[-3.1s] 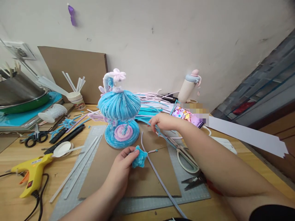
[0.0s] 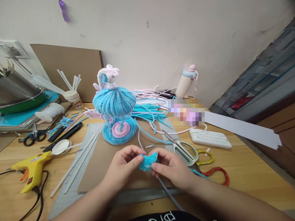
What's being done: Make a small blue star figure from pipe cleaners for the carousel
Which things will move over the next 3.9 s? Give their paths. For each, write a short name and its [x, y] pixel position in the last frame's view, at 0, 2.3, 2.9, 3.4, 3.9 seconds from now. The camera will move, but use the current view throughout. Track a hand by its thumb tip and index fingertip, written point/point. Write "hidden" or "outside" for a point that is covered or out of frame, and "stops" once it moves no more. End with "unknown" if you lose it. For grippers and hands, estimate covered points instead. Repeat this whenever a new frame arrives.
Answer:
small blue pipe-cleaner star: [148, 161] [154, 150] [158, 143] [154, 147] [157, 149]
yellow hot glue gun: [33, 168] [72, 163] [116, 146] [111, 152] [121, 161]
left hand: [145, 154]/[145, 153] [65, 175]/[68, 175] [118, 154]/[115, 149] [112, 152]/[120, 153] [121, 167]/[125, 169]
right hand: [150, 165]/[150, 163] [157, 156]/[156, 149] [159, 148]/[159, 144] [156, 152]/[156, 147] [158, 155]/[158, 153]

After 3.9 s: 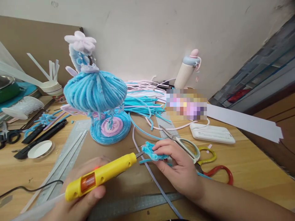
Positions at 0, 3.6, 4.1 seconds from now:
small blue pipe-cleaner star: [153, 152] [152, 160] [151, 160]
yellow hot glue gun: [101, 176] [102, 190] [101, 192]
left hand: [103, 184]/[113, 179] [113, 209]/[112, 192] [114, 214]/[110, 194]
right hand: [155, 159]/[155, 157] [153, 166]/[152, 162] [152, 166]/[151, 162]

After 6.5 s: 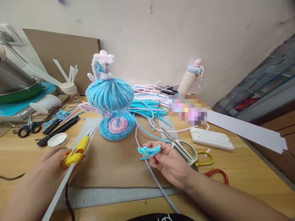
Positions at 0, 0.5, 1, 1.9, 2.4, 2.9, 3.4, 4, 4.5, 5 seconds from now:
small blue pipe-cleaner star: [149, 150] [149, 149] [139, 158] [137, 154] [132, 157] [124, 146] [122, 145] [121, 144] [122, 145] [119, 144]
yellow hot glue gun: [77, 153] [84, 149] [80, 153] stops
blue pipe cleaner: hidden hidden hidden [195, 183] [146, 154] [149, 180] [125, 169] [123, 172] [123, 172] [212, 146]
left hand: [75, 160]/[77, 156] [90, 154]/[79, 151] [142, 165]/[139, 164] [135, 156]/[136, 153] [134, 158]/[132, 152] [129, 148]/[126, 152] [124, 143]/[122, 152] [123, 143]/[123, 151] [125, 143]/[123, 153] [122, 145]/[123, 149]
right hand: [155, 154]/[153, 148] [154, 154]/[153, 148] [147, 159]/[146, 153] [164, 138]/[160, 137] [150, 157]/[148, 157] [137, 165]/[140, 166] [130, 174]/[131, 176] [129, 181]/[130, 181] [127, 183]/[128, 182] [183, 119]/[186, 117]

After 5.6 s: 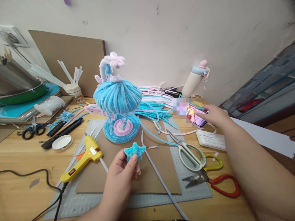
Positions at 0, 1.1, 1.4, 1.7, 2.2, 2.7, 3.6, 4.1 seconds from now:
small blue pipe-cleaner star: [135, 151] [137, 153] [138, 155] [140, 157] [143, 163] [145, 164] [145, 166] [146, 166]
blue pipe cleaner: [199, 109] [198, 106] [194, 103] [186, 144] [198, 156] [198, 157] [199, 159] [200, 156]
left hand: [139, 153]/[139, 157] [141, 155]/[140, 157] [141, 159]/[140, 155] [144, 160]/[140, 156] [146, 163]/[143, 161] [145, 163]/[143, 158] [146, 163]/[147, 158] [145, 162]/[146, 159]
right hand: [195, 111]/[201, 109] [198, 109]/[201, 108] [205, 106]/[196, 100] [175, 139]/[174, 139] [164, 161]/[155, 158] [164, 166]/[152, 160] [166, 170]/[149, 164] [165, 166]/[154, 164]

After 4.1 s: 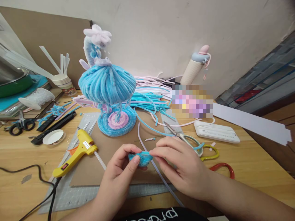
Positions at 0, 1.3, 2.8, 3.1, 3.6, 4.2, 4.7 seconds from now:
blue pipe cleaner: [197, 147] [192, 141] [191, 140] [191, 139] [190, 139] stops
right hand: [160, 158]/[148, 157] [165, 153]/[152, 162] [163, 153]/[154, 162] [162, 153]/[153, 161] [162, 152]/[155, 161] [164, 152]/[153, 158] [164, 153]/[153, 161]

